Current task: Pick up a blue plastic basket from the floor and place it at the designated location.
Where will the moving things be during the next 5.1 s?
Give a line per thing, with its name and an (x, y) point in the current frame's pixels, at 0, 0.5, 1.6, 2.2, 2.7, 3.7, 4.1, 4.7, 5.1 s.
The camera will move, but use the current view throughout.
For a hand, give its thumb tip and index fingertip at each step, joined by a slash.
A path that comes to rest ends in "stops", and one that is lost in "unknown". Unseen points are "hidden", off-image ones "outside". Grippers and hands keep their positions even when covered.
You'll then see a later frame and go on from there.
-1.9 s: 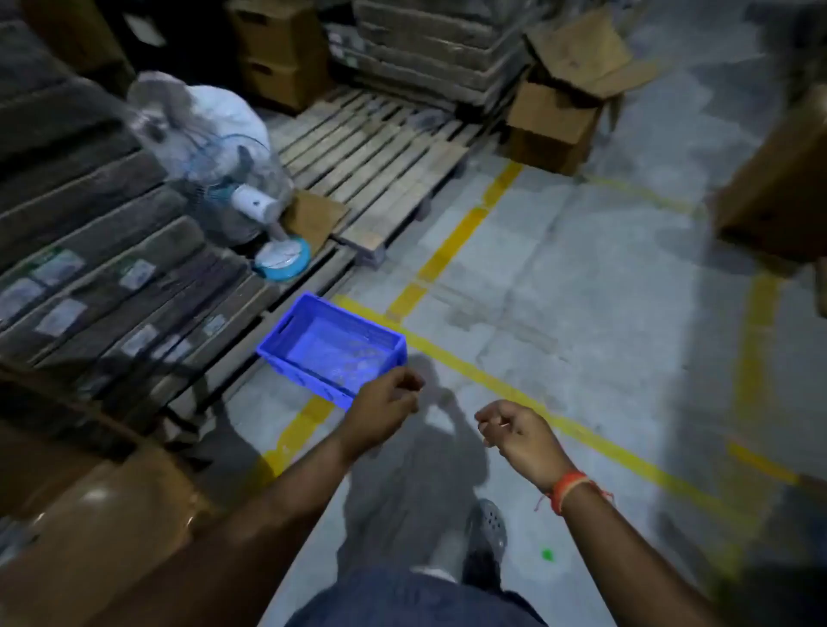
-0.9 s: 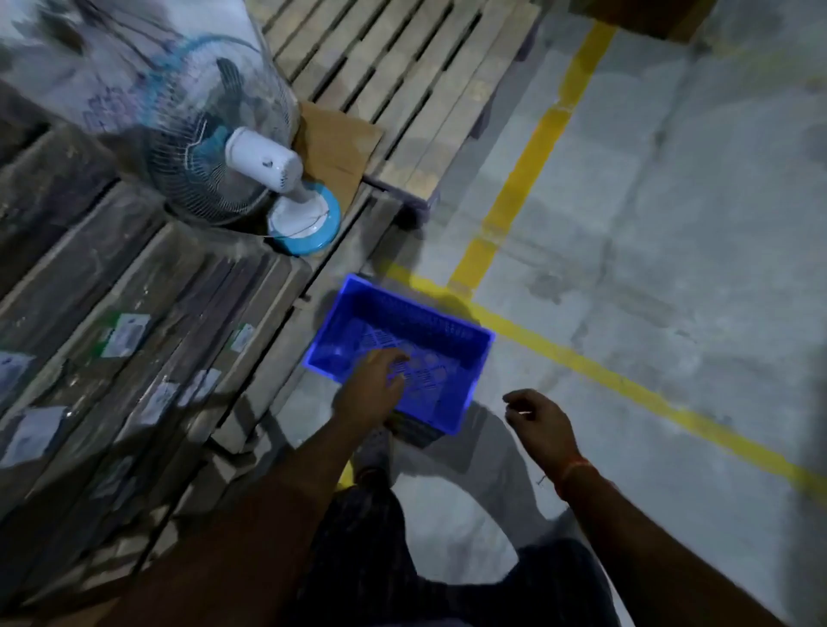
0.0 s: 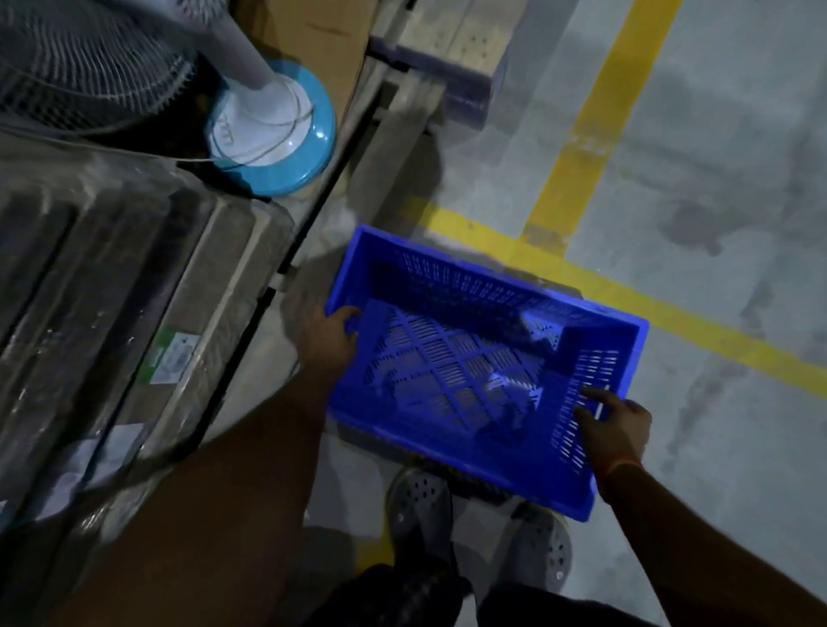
blue plastic basket: (481, 371) (512, 408) hidden hidden hidden outside outside outside outside
left hand: (354, 336)/(358, 316) (356, 345)/(374, 336) unknown
right hand: (576, 412)/(583, 399) (686, 485)/(670, 451) unknown

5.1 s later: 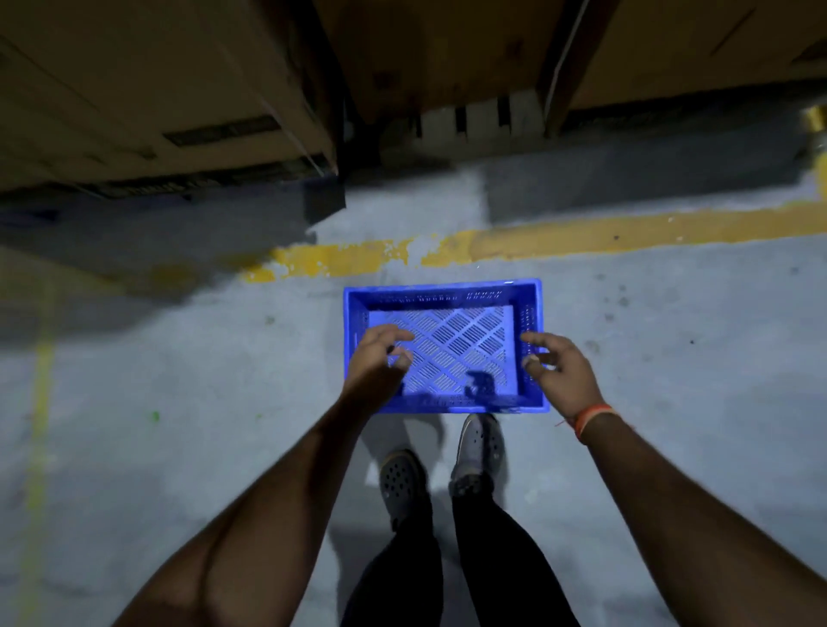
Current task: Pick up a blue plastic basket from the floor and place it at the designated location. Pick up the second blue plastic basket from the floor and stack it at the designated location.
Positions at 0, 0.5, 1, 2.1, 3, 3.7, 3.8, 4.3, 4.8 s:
left hand: (405, 359)/(411, 345) (519, 394)/(545, 373) (578, 525)/(629, 538) outside outside outside outside outside outside
right hand: (529, 366)/(522, 343) (693, 448)/(677, 425) outside outside outside outside outside outside outside

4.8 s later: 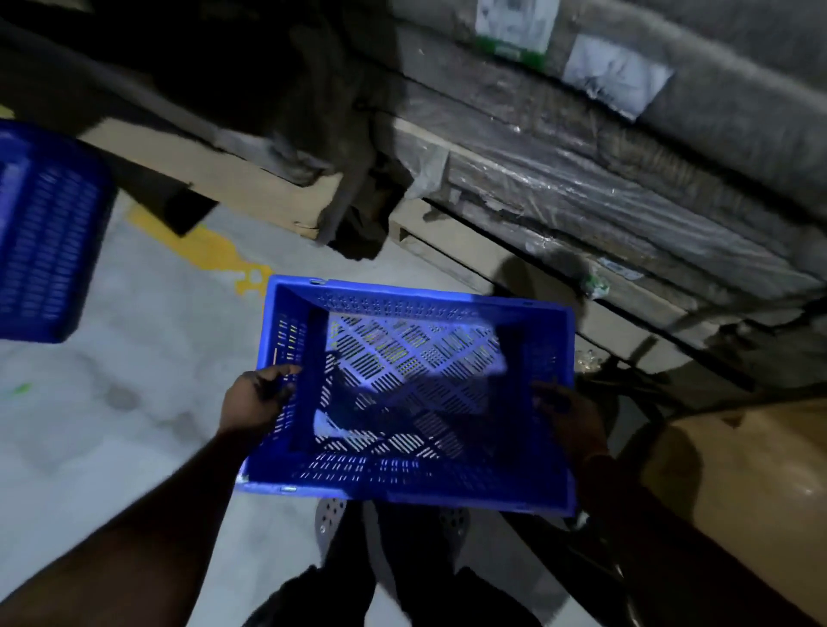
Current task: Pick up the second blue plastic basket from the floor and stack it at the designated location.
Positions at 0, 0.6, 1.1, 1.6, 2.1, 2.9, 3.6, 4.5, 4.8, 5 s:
blue plastic basket: (413, 393) outside outside outside outside outside outside outside outside outside
left hand: (292, 390)/(299, 376) outside unknown
right hand: (539, 408)/(530, 391) (475, 476)/(441, 467) outside outside outside outside outside outside outside outside

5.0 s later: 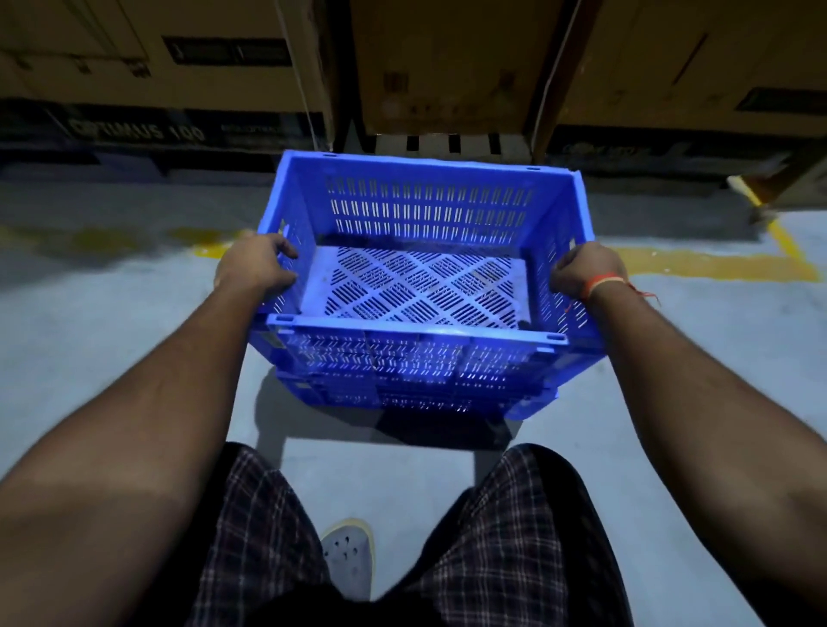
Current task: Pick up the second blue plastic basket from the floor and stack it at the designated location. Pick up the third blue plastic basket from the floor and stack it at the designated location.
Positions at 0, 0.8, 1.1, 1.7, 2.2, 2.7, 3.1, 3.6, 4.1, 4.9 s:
blue plastic basket: (424, 269) (422, 275) (423, 277) (428, 282) (428, 279) (427, 281) (426, 280) (425, 279) (455, 259) (455, 259)
left hand: (289, 279)/(294, 260) (289, 285)/(292, 263) (292, 285)/(293, 265) (289, 289)/(295, 268) (290, 291)/(294, 270) (289, 290)/(294, 270) (287, 285)/(293, 264) (294, 285)/(294, 266) (419, 15)/(429, 20) unknown
right hand: (555, 280)/(560, 276) (549, 287)/(552, 278) (552, 287)/(553, 281) (554, 282)/(553, 276) (553, 278)/(553, 275) (553, 281)/(553, 272) (554, 280)/(554, 268) (549, 284)/(558, 266) (790, 148)/(764, 110) unknown

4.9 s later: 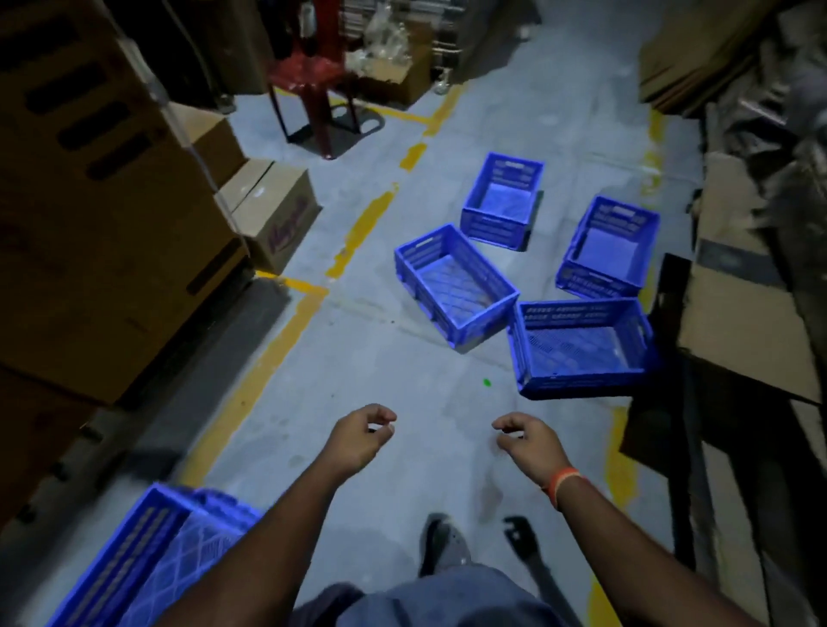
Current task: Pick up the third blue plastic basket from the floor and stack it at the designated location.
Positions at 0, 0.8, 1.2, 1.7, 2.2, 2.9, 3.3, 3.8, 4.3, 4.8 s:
blue plastic basket: (455, 284) (455, 284) (455, 284) (452, 296) (451, 280) (431, 219) (391, 266) (293, 415) (221, 548) (166, 580)
left hand: (389, 429)/(394, 424) (393, 231)/(399, 231) (414, 205)/(419, 203) (427, 247)/(429, 246) (422, 224)/(428, 223) (361, 169)/(363, 165) (299, 262)/(297, 259) (189, 553)/(181, 550) outside outside
right hand: (499, 443)/(493, 433) (480, 299)/(478, 293) (474, 278)/(475, 277) (479, 311)/(485, 313) (490, 288)/(492, 281) (495, 186)/(494, 183) (449, 203)/(447, 200) (329, 305)/(324, 304) (230, 413)/(225, 414) (169, 458)/(152, 461)

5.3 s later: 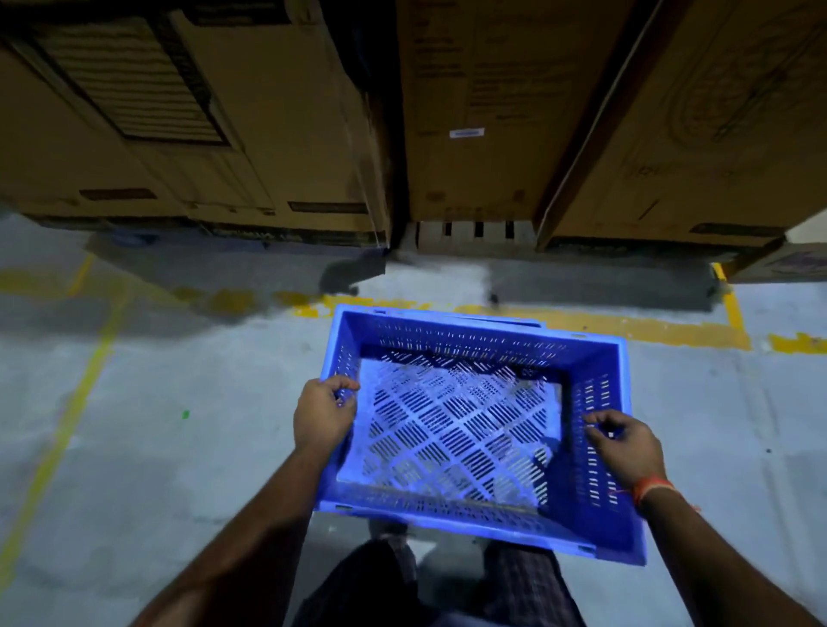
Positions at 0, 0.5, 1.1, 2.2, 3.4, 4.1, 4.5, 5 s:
blue plastic basket: (474, 433) (436, 384) (458, 347) (458, 375) (462, 371) (462, 368) (462, 367) (473, 374)
left hand: (349, 404)/(357, 394) (351, 376)/(354, 366) (374, 354)/(373, 336) (365, 376)/(366, 359) (367, 372)/(364, 351) (367, 370)/(366, 349) (363, 380)/(364, 351) (423, 495)/(423, 466)
right hand: (587, 436)/(585, 426) (542, 398)/(539, 389) (551, 362)/(548, 357) (555, 386)/(556, 374) (555, 379)/(557, 359) (553, 379)/(555, 360) (552, 383)/(556, 359) (532, 539)/(535, 512)

